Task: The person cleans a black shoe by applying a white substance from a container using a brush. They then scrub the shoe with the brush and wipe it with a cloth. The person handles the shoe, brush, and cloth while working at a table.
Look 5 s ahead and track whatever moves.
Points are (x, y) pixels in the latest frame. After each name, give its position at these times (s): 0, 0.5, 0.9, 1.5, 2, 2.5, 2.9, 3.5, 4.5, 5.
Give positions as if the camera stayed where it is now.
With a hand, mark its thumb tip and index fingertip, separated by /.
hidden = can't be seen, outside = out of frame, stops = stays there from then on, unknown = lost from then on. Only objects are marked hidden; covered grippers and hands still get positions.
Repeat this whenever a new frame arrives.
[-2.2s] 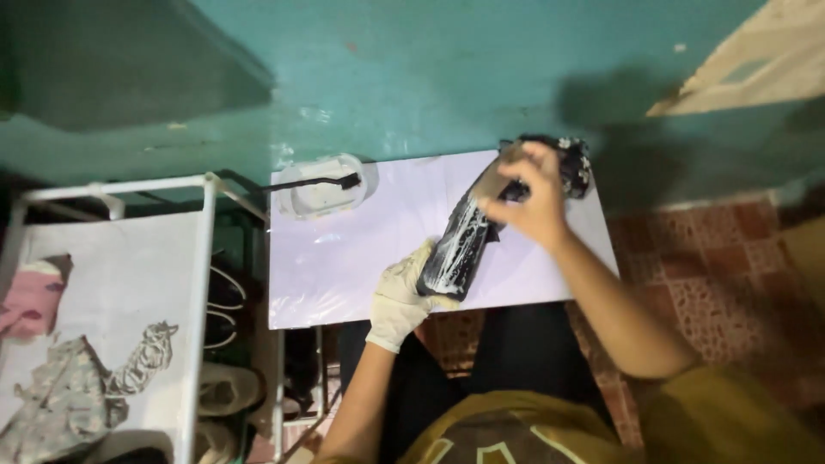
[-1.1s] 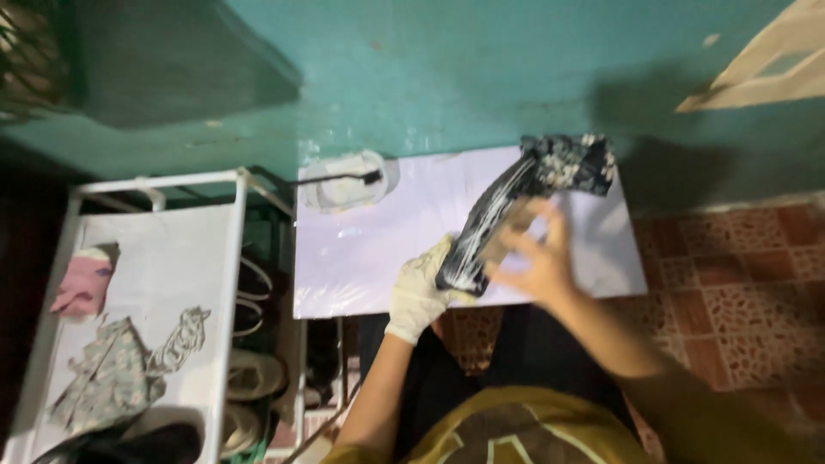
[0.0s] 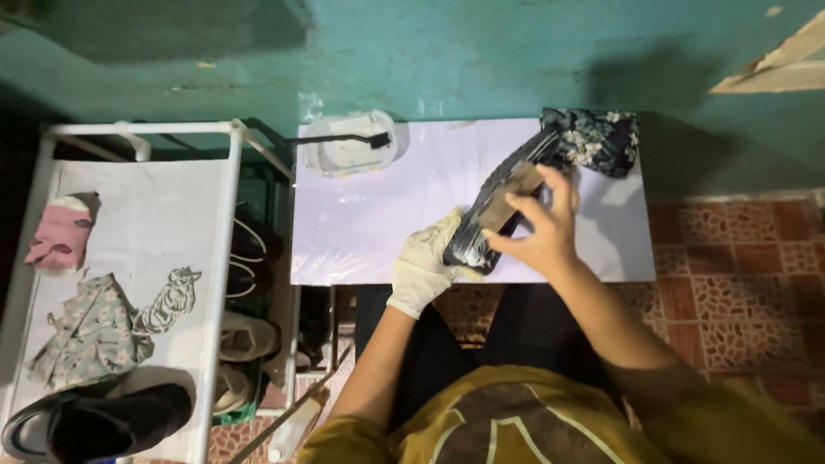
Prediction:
wooden scrub brush: (511, 197) (469, 238) (473, 229) (491, 261) (531, 212) (516, 230) (504, 224) (563, 167) (569, 132) (530, 189)
right hand: (482, 236)/(501, 206) (455, 271)/(466, 238) (458, 261)/(470, 229) (482, 274)/(501, 237) (503, 249)/(522, 220) (494, 262)/(513, 232) (485, 251)/(505, 222) (524, 202)/(553, 176) (544, 147)/(574, 129) (502, 216)/(528, 191)

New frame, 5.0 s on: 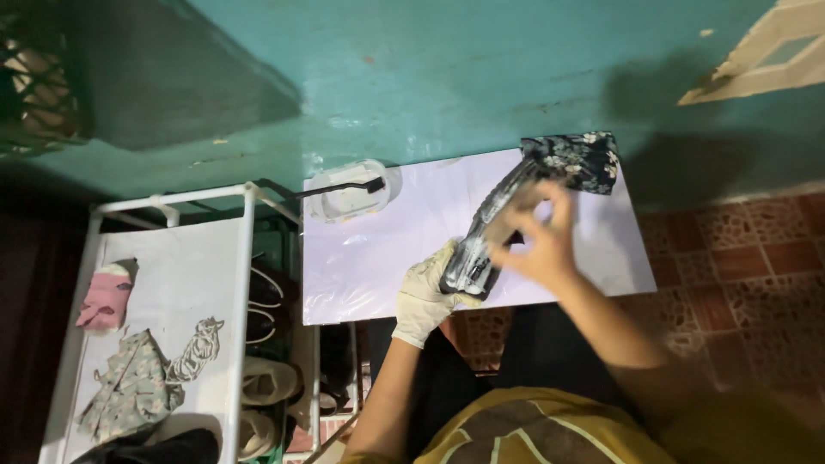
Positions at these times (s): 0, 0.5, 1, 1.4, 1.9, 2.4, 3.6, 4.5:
wooden scrub brush: (512, 213) (477, 263) (485, 238) (464, 253) (491, 259) (507, 244) (538, 196) (497, 243)
right hand: (489, 241)/(510, 215) (465, 293)/(474, 263) (465, 273)/(477, 242) (451, 280)/(460, 251) (479, 294)/(490, 266) (491, 276)/(506, 245) (514, 233)/(533, 206) (480, 272)/(496, 246)

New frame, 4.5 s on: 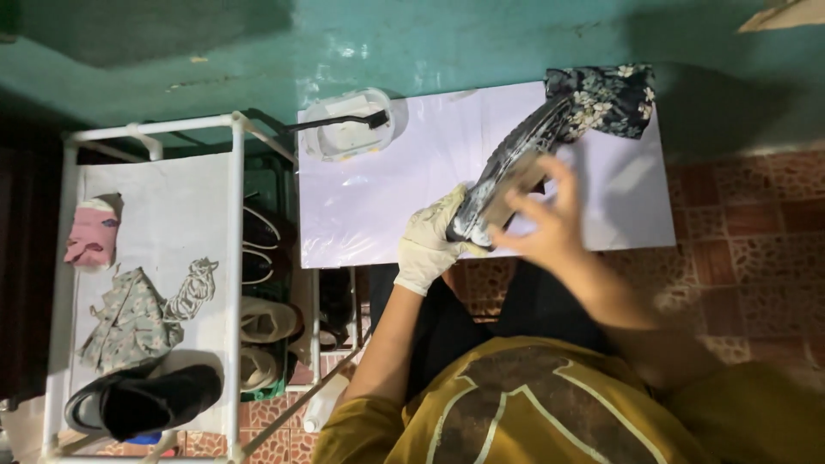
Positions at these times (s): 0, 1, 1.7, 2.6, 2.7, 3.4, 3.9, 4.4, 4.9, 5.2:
wooden scrub brush: (513, 189) (534, 194) (522, 204) (558, 116) (546, 132) (569, 99) (587, 87) (548, 115) (551, 111) (504, 163)
right hand: (492, 221)/(512, 193) (506, 236)/(526, 207) (499, 240)/(517, 214) (530, 144)/(561, 122) (526, 159)/(553, 135) (554, 123)/(581, 96) (562, 108)/(589, 89) (528, 143)/(555, 112) (520, 152)/(545, 122) (490, 195)/(505, 166)

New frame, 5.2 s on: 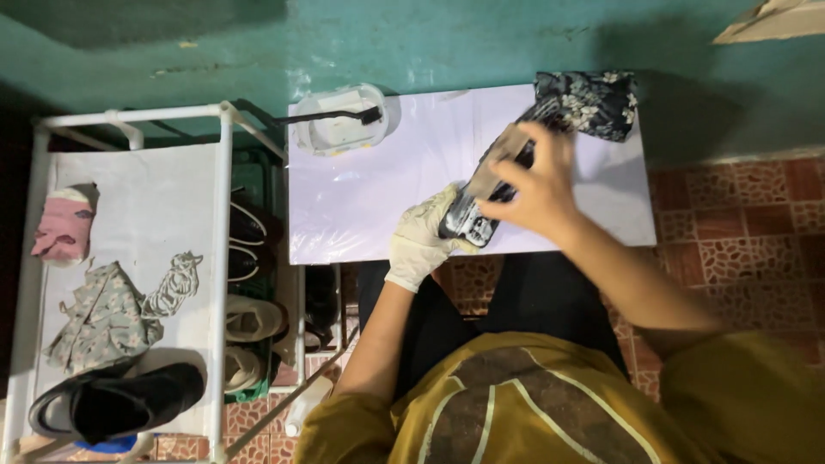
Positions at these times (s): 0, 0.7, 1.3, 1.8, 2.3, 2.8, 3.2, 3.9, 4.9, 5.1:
wooden scrub brush: (498, 162) (482, 198) (497, 196) (526, 193) (488, 243) (509, 212) (487, 196) (494, 199) (560, 123) (544, 135)
right hand: (483, 194)/(499, 165) (461, 233)/(477, 203) (478, 232)/(493, 202) (498, 231)/(515, 203) (477, 266)/(487, 242) (488, 246)/(504, 221) (470, 228)/(481, 199) (474, 233)/(489, 205) (530, 154)/(559, 128) (519, 168)/(542, 140)

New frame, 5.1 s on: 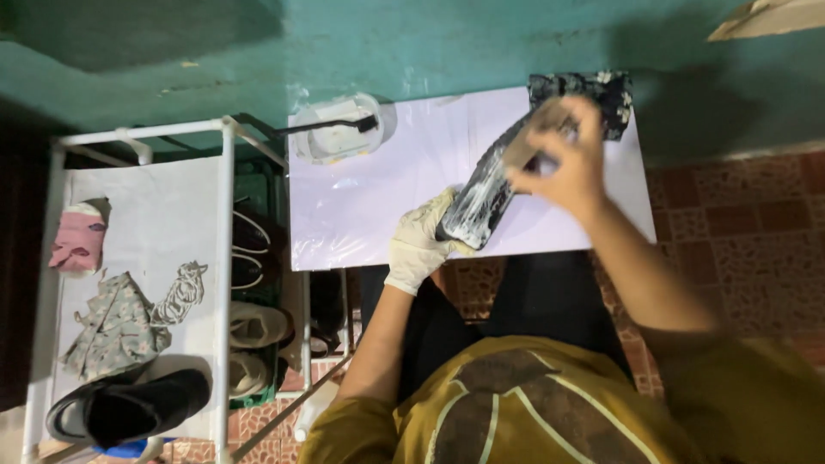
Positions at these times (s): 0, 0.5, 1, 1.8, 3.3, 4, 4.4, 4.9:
wooden scrub brush: (536, 134) (568, 100) (552, 106) (551, 102) (488, 220) (488, 243) (502, 225) (493, 228)
right hand: (512, 168)/(534, 139) (546, 118)/(571, 100) (540, 124)/(564, 104) (535, 125)/(561, 104) (476, 250)/(487, 220) (480, 269)/(487, 244) (487, 261)/(501, 233) (476, 253)/(488, 220)

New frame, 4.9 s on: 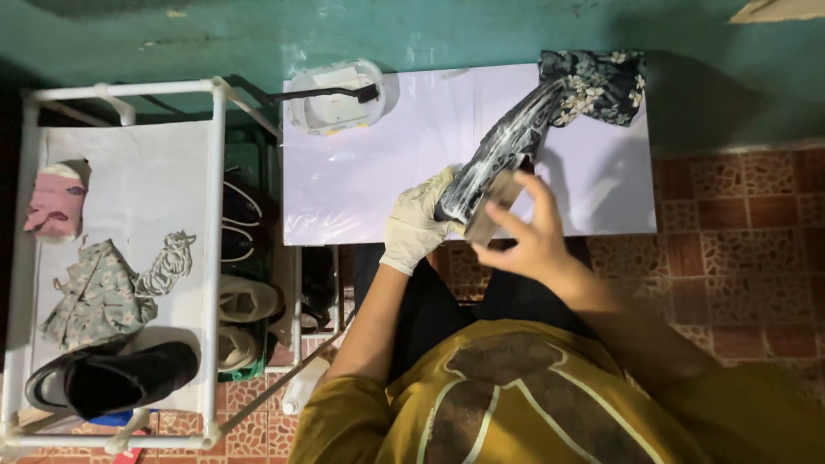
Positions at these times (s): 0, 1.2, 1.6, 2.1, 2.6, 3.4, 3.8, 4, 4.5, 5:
wooden scrub brush: (494, 208) (511, 161) (498, 171) (488, 168) (465, 187) (529, 142) (548, 145) (497, 201) (546, 134) (517, 143)
right hand: (475, 233)/(490, 199) (485, 198)/(504, 163) (481, 200)/(500, 168) (466, 206)/(479, 166) (450, 218)/(464, 182) (495, 182)/(516, 147) (521, 178)/(547, 143) (486, 233)/(494, 203) (510, 172)/(533, 140) (498, 171)/(517, 141)

